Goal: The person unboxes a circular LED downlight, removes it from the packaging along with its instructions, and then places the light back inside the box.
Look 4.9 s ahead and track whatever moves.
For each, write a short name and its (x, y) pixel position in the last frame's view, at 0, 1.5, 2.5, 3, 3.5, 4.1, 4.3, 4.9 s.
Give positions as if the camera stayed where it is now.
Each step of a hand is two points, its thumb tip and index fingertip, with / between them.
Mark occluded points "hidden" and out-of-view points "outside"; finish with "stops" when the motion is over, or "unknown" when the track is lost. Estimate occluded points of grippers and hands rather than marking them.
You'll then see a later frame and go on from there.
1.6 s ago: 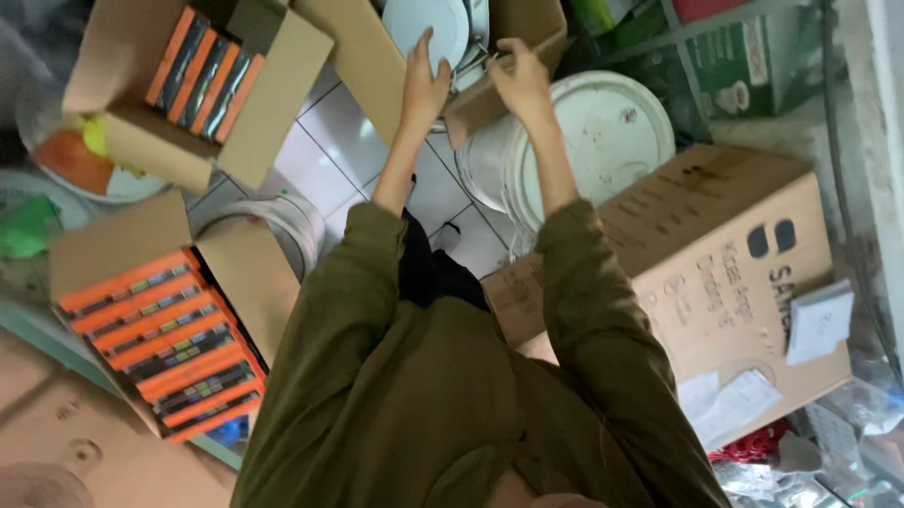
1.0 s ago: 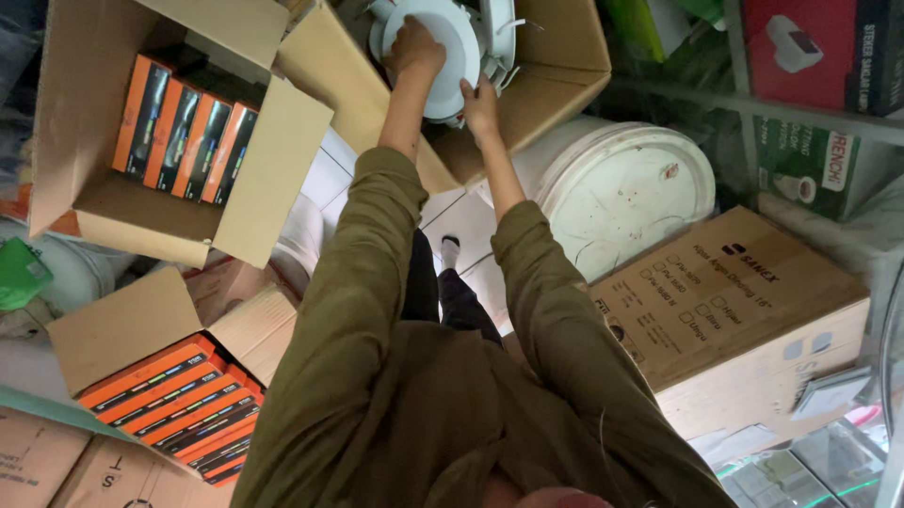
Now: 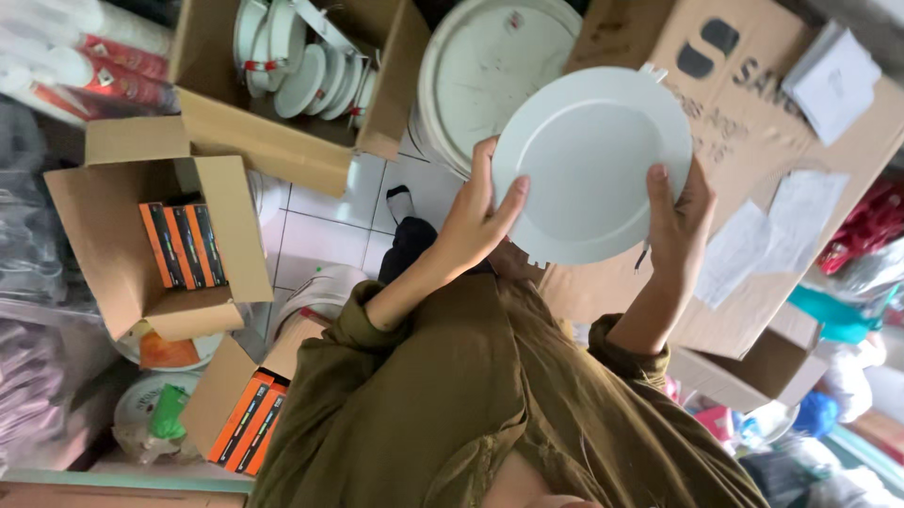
round white LED downlight: (590, 165) (703, 200) (742, 155) hidden hidden hidden hidden hidden
black and orange downlight box: hidden hidden hidden hidden hidden (633, 267) (667, 285) (691, 307)
black and orange downlight box: hidden hidden hidden hidden hidden hidden (769, 298) (780, 246)
left hand: (525, 180)/(509, 143) (614, 184)/(598, 147) (706, 260)/(737, 258) (571, 292)/(587, 270) (577, 283)/(582, 269) (567, 288)/(567, 264) (594, 286)/(604, 268) (655, 317)/(633, 276)
right hand: (658, 163)/(655, 146) (683, 214)/(743, 192) (798, 323)/(806, 313) (617, 271)/(627, 256) (590, 270)/(596, 259) (658, 309)/(667, 302) (716, 328)/(727, 335) (744, 361)/(781, 321)

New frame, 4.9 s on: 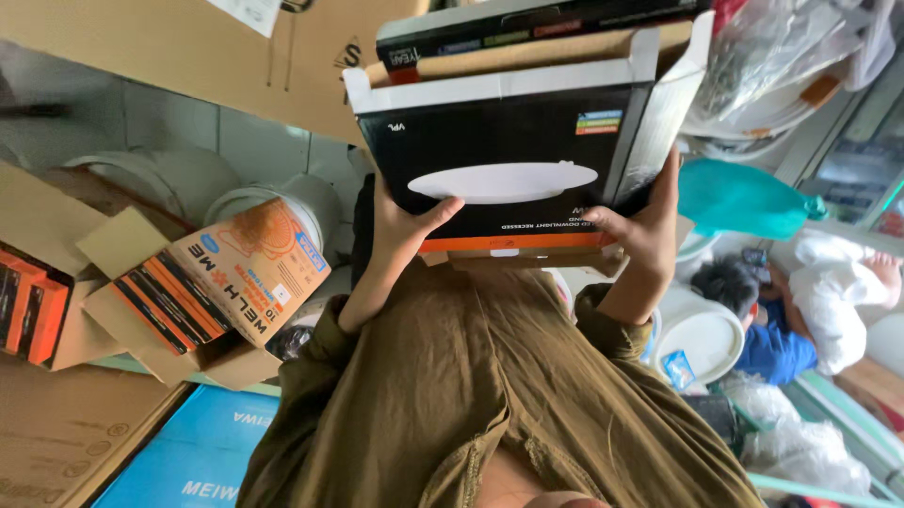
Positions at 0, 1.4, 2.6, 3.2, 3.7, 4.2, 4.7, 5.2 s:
black and orange downlight box: (506, 169) outside (367, 28) (328, 83) (280, 100) (225, 132) (157, 159) (82, 193)
black and orange downlight box: (537, 28) hidden outside stops
left hand: (461, 203)/(425, 158) outside (165, 67)/(208, 10) (149, 141)/(116, 82) (121, 163)/(82, 158) (167, 240)/outside (176, 256)/(51, 263) (135, 274)/(46, 299)
right hand: (588, 215)/(640, 137) outside (499, 58)/outside (431, 111)/(436, 67) (396, 107)/(391, 79) (303, 105)/(276, 30) outside outside

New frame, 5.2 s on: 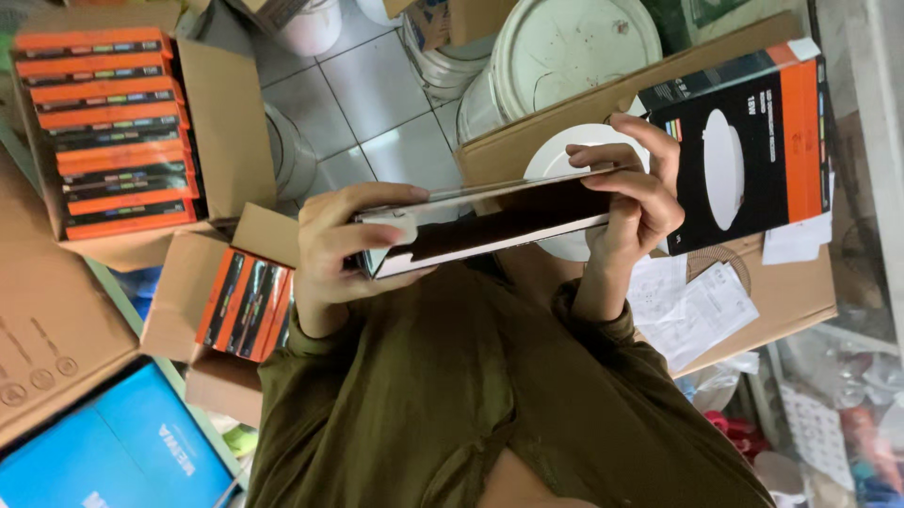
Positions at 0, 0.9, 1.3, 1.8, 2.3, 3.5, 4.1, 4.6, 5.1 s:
black and orange downlight box: (487, 226) (471, 214) (467, 210) (465, 206) (484, 209) (457, 226) (450, 209) (435, 220) (435, 208)
left hand: (429, 267)/(390, 234) (415, 293)/(343, 257) (386, 329)/(343, 273) (336, 227)/(345, 201) (379, 243)/(319, 195) (337, 229)/(289, 235) (345, 234)/(324, 244) (321, 260)/(326, 241) (333, 264)/(360, 238)
right hand: (625, 188)/(597, 175) (660, 201)/(575, 201) (637, 217)/(581, 198) (591, 196)/(596, 162) (636, 213)/(633, 166) (634, 232)/(630, 178) (564, 169)/(592, 162) (612, 197)/(564, 185) (549, 179)/(567, 166)

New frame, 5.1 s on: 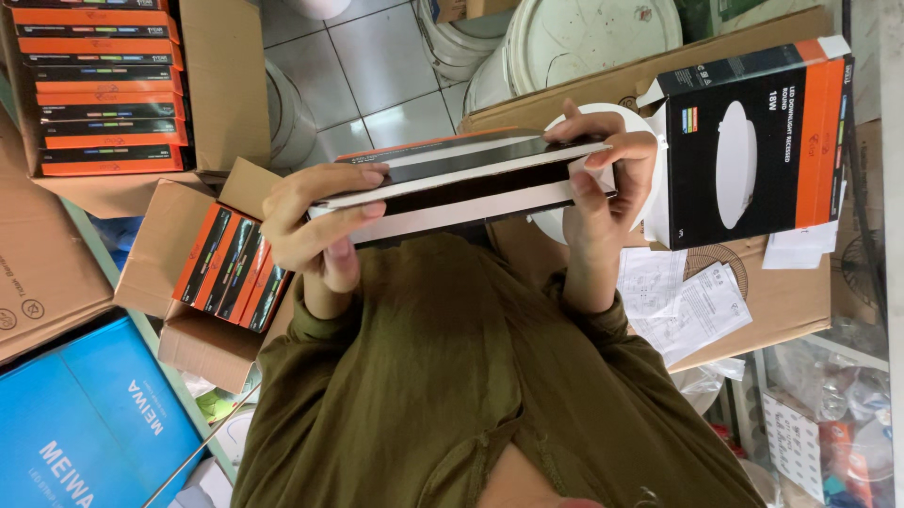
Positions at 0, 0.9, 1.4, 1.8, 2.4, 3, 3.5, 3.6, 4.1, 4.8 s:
black and orange downlight box: (459, 183) (505, 171) (478, 168) (474, 169) (481, 169) (480, 163) (484, 154) (484, 153) (451, 150) (439, 133)
left hand: (346, 230)/(375, 204) (382, 201)/(376, 139) (358, 229)/(347, 169) (379, 238)/(346, 175) (384, 207)/(355, 173) (395, 169)/(347, 99) (431, 184)/(417, 111) (428, 177)/(420, 114) (267, 236)/(343, 161) (310, 198)/(351, 163)
right hand: (579, 169)/(600, 158) (627, 160)/(656, 145) (617, 177)/(638, 154) (612, 179)/(632, 158) (594, 181)/(640, 144) (565, 154)/(619, 154) (560, 158)/(613, 166) (561, 156)/(612, 164) (527, 214)/(561, 153) (530, 197)/(528, 156)

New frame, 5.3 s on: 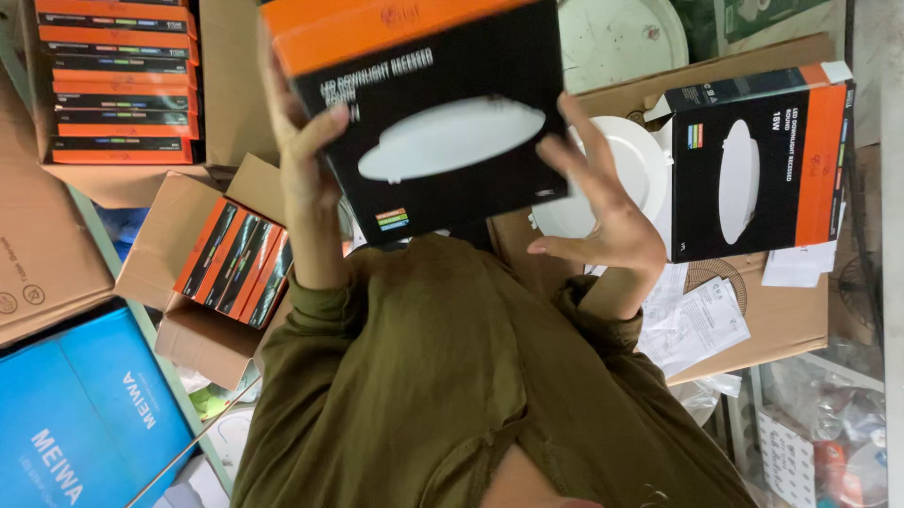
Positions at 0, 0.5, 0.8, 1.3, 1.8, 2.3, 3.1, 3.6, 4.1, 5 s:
black and orange downlight box: (431, 120) (492, 174) (497, 176) (514, 187) (535, 182) (506, 172) (501, 189) (541, 210) (574, 250) (619, 254)
folded white instruction leaflet: (799, 264) (799, 264) (799, 264) (799, 264) (799, 264) (799, 264) (799, 264) (799, 264) (799, 264) (804, 306)
left hand: (349, 116)/(282, 27) (390, 226)/(375, 172) (296, 249)/(319, 226) (333, 244)/(330, 198) (404, 311)/(359, 224) (386, 248)/(334, 216) (394, 245)/(338, 222) (457, 250)/(387, 207) (529, 255)/(508, 205) (545, 254)/(538, 209)
right hand: (528, 243)/(547, 155) (561, 188)/(633, 139) (631, 247)/(699, 206) (669, 272)/(696, 261) (679, 244)/(719, 226) (615, 241)/(676, 219) (616, 260)/(670, 237) (635, 308)/(682, 304) (629, 319)/(667, 335) (803, 299)/(854, 318)

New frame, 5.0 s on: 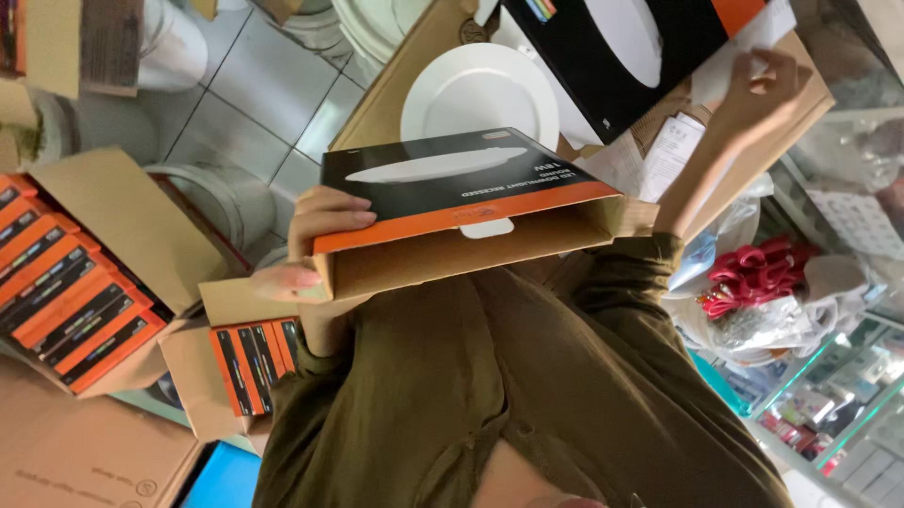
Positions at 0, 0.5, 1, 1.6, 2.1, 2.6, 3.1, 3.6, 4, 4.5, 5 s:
round white LED downlight: (480, 107) (480, 107) (480, 107) (480, 107) (480, 107) (480, 107) (480, 107) (501, 63) (598, 75) (734, 91) (441, 230)
black and orange downlight box: (459, 202) (452, 194) (449, 192) (441, 187) (443, 183) (447, 177) (435, 193) (397, 196) (365, 186) (321, 152) (330, 142)
folded white instruction leaflet: (743, 56) (782, 78) (688, 220) (562, 239) (544, 282) (475, 249) (434, 234) (373, 226) (324, 220) (262, 212) hidden
left hand: (405, 248)/(338, 237) (422, 269)/(306, 252) (419, 256)/(306, 241) (416, 260)/(307, 242) (411, 253)/(302, 233) (419, 248)/(310, 232) (419, 266)/(310, 261) (272, 348)/(247, 351) (328, 294)/(210, 331) (324, 226)/(193, 272) (362, 210)/(267, 248)
right hand: (745, 44)/(810, 22) (889, 96)/outside (897, 220)/outside (658, 323)/(691, 323) (619, 398)/(641, 390) (533, 302)/(550, 318) (759, 117)/(745, 116) (515, 81)/(550, 34) (525, 124)/(521, 90) (804, 144)/(883, 121) (548, 275)/(537, 251)

